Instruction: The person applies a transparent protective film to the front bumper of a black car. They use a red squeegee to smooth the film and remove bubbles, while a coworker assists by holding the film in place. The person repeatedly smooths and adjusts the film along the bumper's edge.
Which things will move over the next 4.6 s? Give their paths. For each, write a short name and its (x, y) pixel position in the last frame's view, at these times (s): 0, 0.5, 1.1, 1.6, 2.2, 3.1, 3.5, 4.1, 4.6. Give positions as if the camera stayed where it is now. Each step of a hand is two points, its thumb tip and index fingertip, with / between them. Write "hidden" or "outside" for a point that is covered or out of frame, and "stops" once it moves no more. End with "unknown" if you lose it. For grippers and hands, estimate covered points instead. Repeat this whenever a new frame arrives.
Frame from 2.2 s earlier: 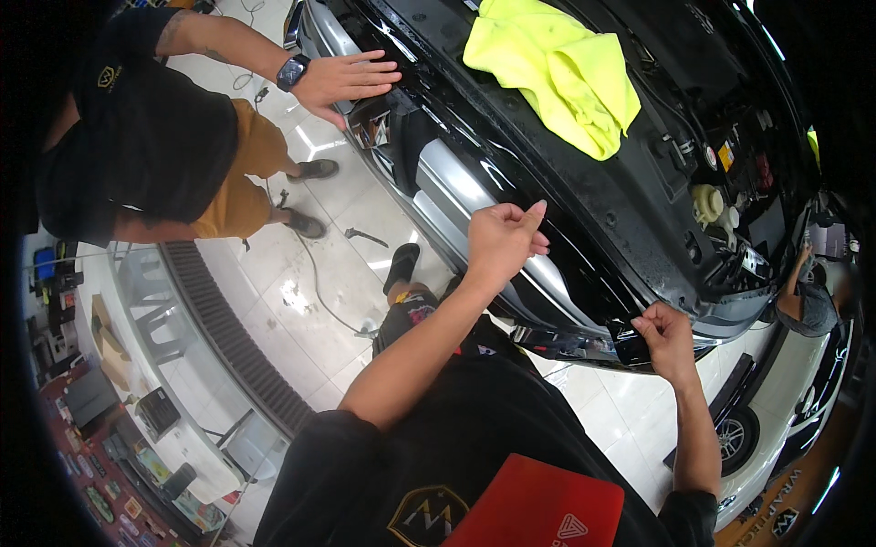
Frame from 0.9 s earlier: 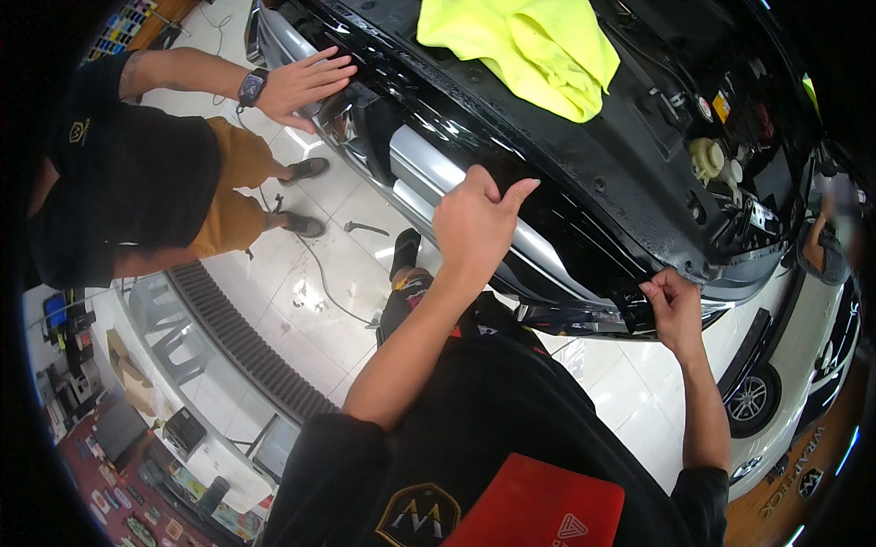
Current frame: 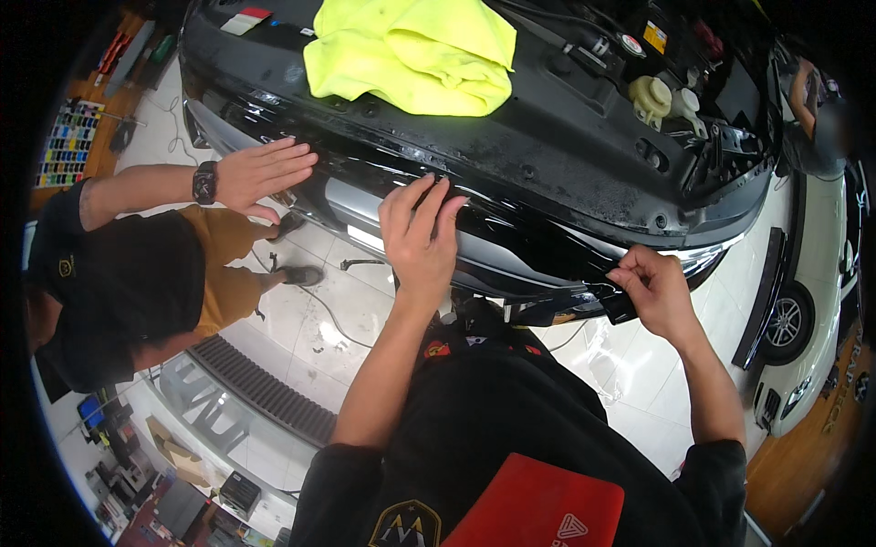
red squeegee: (541, 509) (541, 509) (541, 509) (541, 509) (541, 509) (541, 509) (541, 509) (364, 200) (312, 164)
glossy dark film strip: (411, 183) (438, 192) (433, 197) (437, 194) (430, 192) (414, 177) (400, 177) (409, 168) (403, 154)
left hand: (457, 202)/(445, 183) (444, 198)/(435, 176) (439, 198)/(428, 171) (440, 197)/(429, 170) (442, 195)/(435, 172) (570, 269)/(570, 226) (565, 273)/(570, 229) (564, 277)/(587, 234) (559, 278)/(584, 244)
right hand: (611, 274)/(622, 279) (608, 313)/(606, 300) (655, 287)/(664, 289) (656, 286)/(669, 287) (663, 265)/(672, 265) (667, 262)/(676, 270) (607, 363)/(659, 270) (337, 226)/(323, 182) (296, 192)/(292, 155)

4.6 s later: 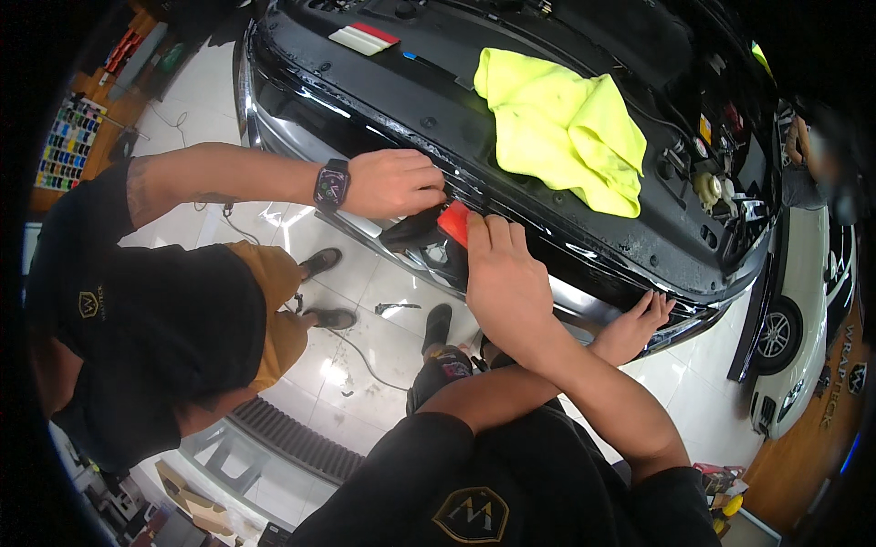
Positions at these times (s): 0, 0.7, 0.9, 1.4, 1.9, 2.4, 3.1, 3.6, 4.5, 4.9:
red squeegee: (458, 224) (492, 261) (477, 219) (531, 316) (523, 502) (551, 536) (419, 171) (503, 226) (571, 253) (439, 199)
glossy dark film strip: (517, 219) (523, 238) (544, 241) (532, 236) (525, 229) (517, 225) (519, 216) (489, 213) (516, 233) (502, 227)
left hand: (649, 330)/(669, 305) (440, 220)/(469, 198) (425, 233)/(456, 200) (607, 308)/(642, 269) (647, 330)/(670, 304) (652, 328)/(668, 293) (649, 330)/(672, 302) (647, 333)/(671, 306) (646, 337)/(671, 305) unknown
right hand: (480, 260)/(480, 221) (507, 300)/(513, 253) (495, 264)/(500, 221) (537, 352)/(544, 299) (569, 477)/(553, 462) outside (436, 206)/(442, 178) (492, 251)/(507, 216) (564, 260)/(571, 246) (437, 229)/(449, 214)

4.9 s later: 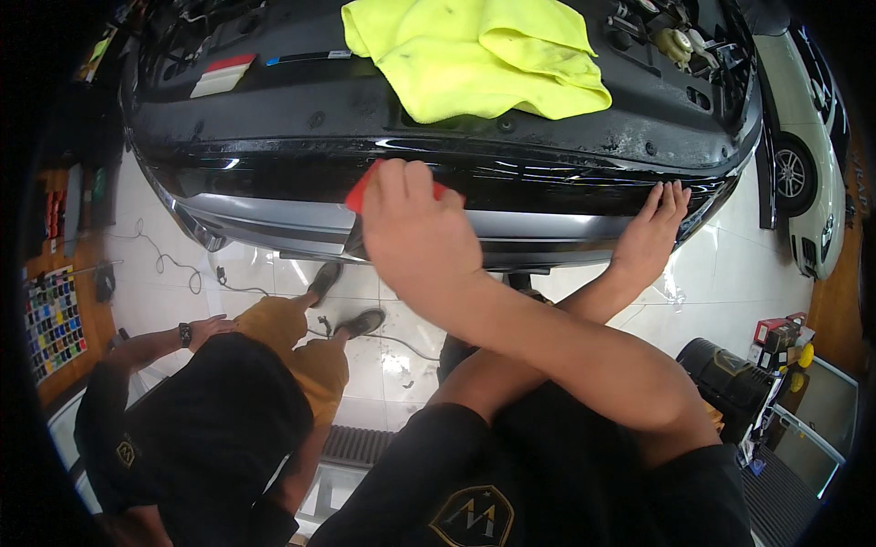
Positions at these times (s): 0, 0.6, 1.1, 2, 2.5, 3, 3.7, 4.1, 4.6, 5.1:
red squeegee: (376, 189) (453, 193) (472, 202) (573, 189) (648, 195) (555, 200) (607, 197) (621, 198) (621, 197) (697, 404)
glossy dark film strip: (466, 175) (443, 175) (448, 182) (494, 184) (483, 184) (497, 183) (499, 183) (498, 180) (539, 185) (622, 192)
right hand: (385, 226)/(390, 204) (467, 222)/(472, 201) (495, 237)/(503, 218) (588, 196)/(593, 188) (646, 192)/(647, 189) (582, 225)/(582, 183) (639, 218)/(632, 189) (641, 222)/(639, 194) (652, 226)/(653, 196) (798, 409)/(827, 385)

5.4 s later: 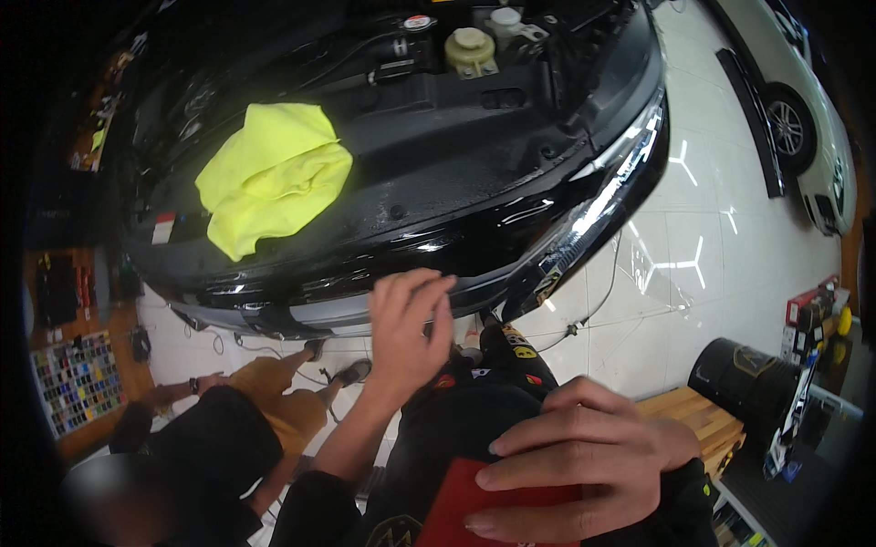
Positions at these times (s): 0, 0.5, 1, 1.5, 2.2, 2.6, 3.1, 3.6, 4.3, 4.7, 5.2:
red squeegee: (493, 509) (561, 518) stops
glossy dark film strip: (404, 257) (454, 255) (476, 257) (481, 248) (475, 254) (465, 255) (482, 253) (468, 258) (466, 253) (467, 258) (435, 256)
left hand: (436, 300)/(444, 279) (568, 175)/(577, 155) (599, 189)/(596, 167) (608, 184)/(597, 166) (600, 177)/(589, 157) (597, 160)/(588, 146) (601, 163)/(601, 149) (615, 160)/(608, 154) (607, 156)/(599, 138) (607, 163)/(615, 144) (600, 164)/(608, 145)
right hand: (500, 523)/(475, 524) (610, 171)/(617, 162) (620, 177)/(630, 169) (600, 185)/(597, 182) (597, 171)/(595, 189) (593, 165)/(596, 191) (601, 166)/(599, 188) (611, 167)/(607, 176) (600, 159)/(605, 173) stops

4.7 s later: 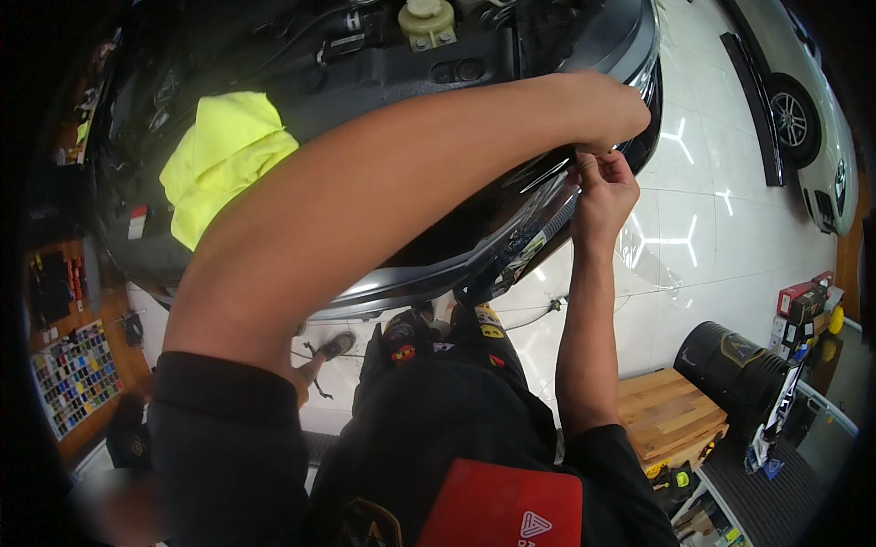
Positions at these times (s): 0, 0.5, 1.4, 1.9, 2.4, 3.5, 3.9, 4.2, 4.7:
red squeegee: (502, 510) (502, 510) (468, 489) (382, 241) (430, 231) (500, 226) (457, 233) (484, 228) (548, 197)
glossy dark film strip: (427, 246) (395, 244) (406, 233) (401, 223) (373, 247) (391, 245) (388, 251) (398, 253) (381, 240)
left hand: (585, 145)/(597, 125) (578, 145)/(588, 125) (578, 124)/(590, 126) (585, 128)/(597, 131) (600, 127)/(601, 127) (605, 130)/(603, 125) (602, 128)/(595, 120) (604, 138)/(608, 130) (595, 132)/(590, 125)
right hand: (580, 144)/(583, 152) (576, 142)/(578, 152) (540, 537)/(539, 536) (409, 266)/(411, 247) (418, 273)/(422, 259) (501, 253)/(478, 214) (453, 256)/(433, 222) (476, 243)/(459, 215) (550, 214)/(547, 187)

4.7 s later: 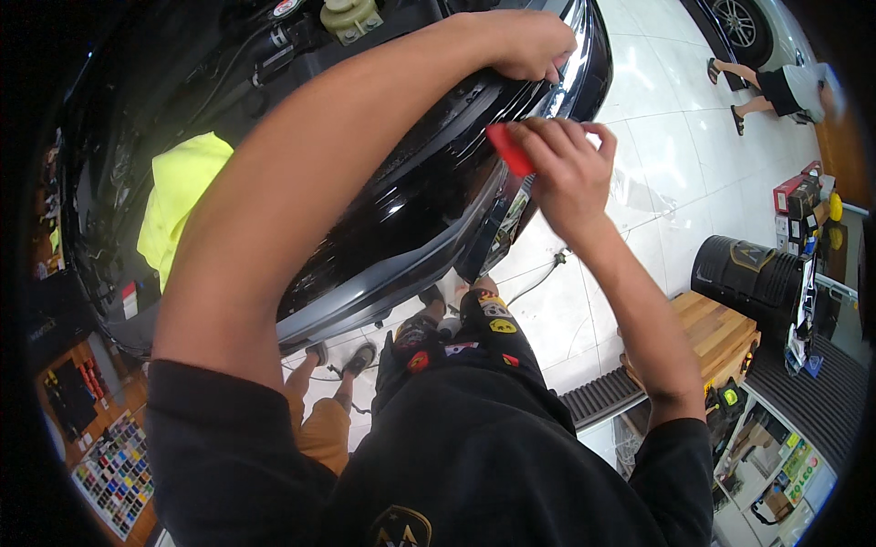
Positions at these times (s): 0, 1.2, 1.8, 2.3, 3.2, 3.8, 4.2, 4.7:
red squeegee: (515, 148) (482, 178) (521, 120) (481, 188) (292, 295) (380, 245) (399, 230) (369, 288)
glossy dark film strip: (363, 239) (363, 237) (380, 215) (351, 236) stops
left hand: (541, 71)/(535, 66) (534, 75)/(525, 58) (541, 55)/(537, 49) (402, 98)/(419, 83) (232, 288)/(228, 274) (214, 357)/(207, 345) (226, 342)/(221, 333) (338, 228)/(330, 225)
right hand: (521, 161)/(508, 134) (492, 188)/(475, 166) (522, 136)/(505, 117) (491, 190)/(470, 176) (313, 308)/(318, 293) (372, 247)/(388, 244) (391, 230)/(408, 229) (398, 296)/(362, 277)

